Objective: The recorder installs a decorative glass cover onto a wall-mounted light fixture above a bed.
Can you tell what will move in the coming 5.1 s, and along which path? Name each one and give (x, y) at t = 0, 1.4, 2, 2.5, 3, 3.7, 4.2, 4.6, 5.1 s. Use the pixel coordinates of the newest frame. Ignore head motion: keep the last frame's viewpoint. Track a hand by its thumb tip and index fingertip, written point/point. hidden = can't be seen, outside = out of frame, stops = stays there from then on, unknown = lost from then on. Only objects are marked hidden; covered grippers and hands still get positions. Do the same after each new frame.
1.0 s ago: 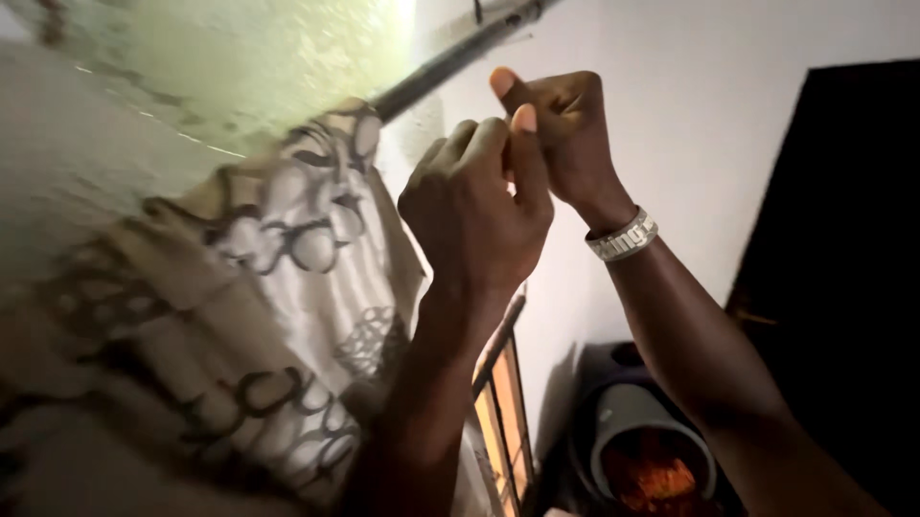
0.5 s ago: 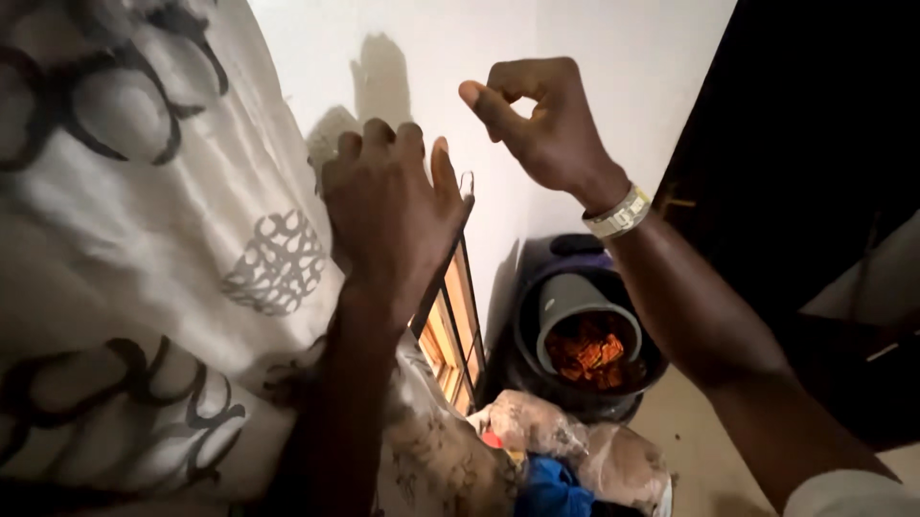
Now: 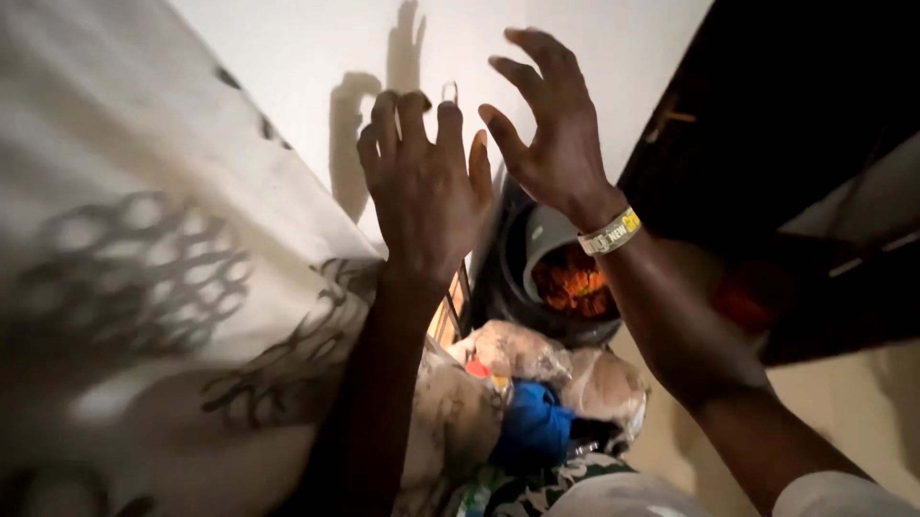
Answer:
left hand: (483, 134)/(451, 111) (613, 384)/(613, 366) (751, 494)/(758, 474) outside/(834, 512) outside outside outside outside outside
right hand: (483, 114)/(498, 65) (612, 367)/(635, 333) (745, 491)/(767, 454) outside/(846, 495) outside outside outside outside outside

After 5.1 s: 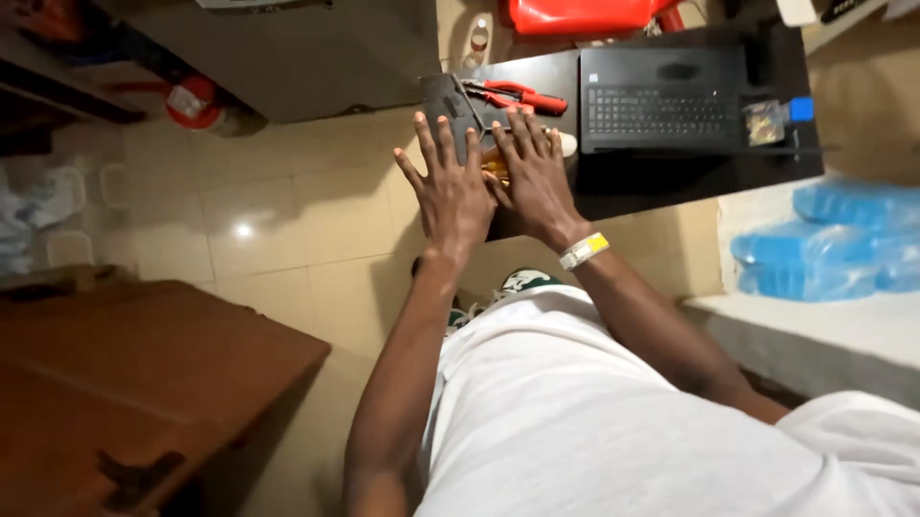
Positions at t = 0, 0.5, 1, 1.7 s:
left hand: (487, 177)/(469, 131) (465, 156)/(465, 109) (498, 133)/(513, 87) (490, 117)/(506, 81)
right hand: (487, 177)/(498, 125) (476, 161)/(506, 113) (520, 142)/(562, 100) (506, 114)/(552, 89)

